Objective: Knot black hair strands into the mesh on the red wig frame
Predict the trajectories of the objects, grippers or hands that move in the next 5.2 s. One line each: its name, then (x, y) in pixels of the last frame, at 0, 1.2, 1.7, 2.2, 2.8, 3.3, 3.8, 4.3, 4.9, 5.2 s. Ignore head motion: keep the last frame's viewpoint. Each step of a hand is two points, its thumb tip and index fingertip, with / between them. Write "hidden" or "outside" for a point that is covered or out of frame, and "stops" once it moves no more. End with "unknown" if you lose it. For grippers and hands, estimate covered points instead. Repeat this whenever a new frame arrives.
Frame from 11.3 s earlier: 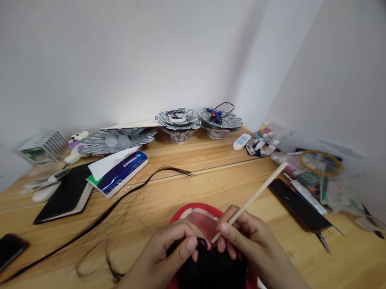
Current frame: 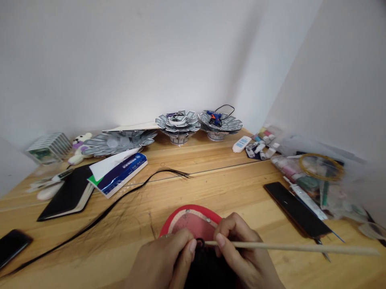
wooden-handled hook needle: (289, 247) (281, 238) (277, 235) (274, 230) (271, 227) (267, 224) (266, 225) (284, 242) (254, 217) (255, 217)
small looped bundle of black hair: (199, 244) (199, 245) hidden hidden hidden hidden (196, 252) (196, 250) (190, 249) (187, 248)
left hand: (190, 241)/(187, 265) (183, 246)/(188, 253) (182, 254)/(190, 257) unknown
right hand: (219, 232)/(221, 247) (216, 230)/(220, 245) (218, 228)/(220, 243) (216, 226)/(219, 240) (217, 225)/(215, 237) (219, 225)/(219, 239) (221, 224)/(221, 239) (227, 234)/(224, 249) (218, 222)/(219, 236) (219, 221)/(218, 237)

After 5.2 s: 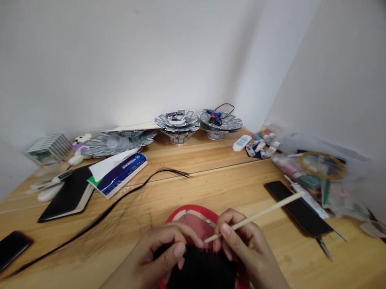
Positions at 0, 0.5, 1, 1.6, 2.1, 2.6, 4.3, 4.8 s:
wooden-handled hook needle: (255, 217) (268, 230) (270, 231) (273, 235) (266, 230) (255, 219) (293, 238) (269, 243)
small looped bundle of black hair: (186, 249) (189, 236) (189, 234) (194, 234) (191, 230) (191, 235) hidden hidden
left hand: (187, 241)/(185, 271) (190, 227)/(195, 251) (188, 225)/(190, 249) (193, 226)/(198, 249) (189, 221)/(191, 245) (190, 226)/(191, 251) unknown
right hand: (219, 221)/(217, 237) (218, 230)/(210, 247) (219, 233)/(213, 252) (219, 236)/(213, 255) (219, 232)/(212, 252) (218, 224)/(213, 249) (225, 215)/(219, 230) unknown

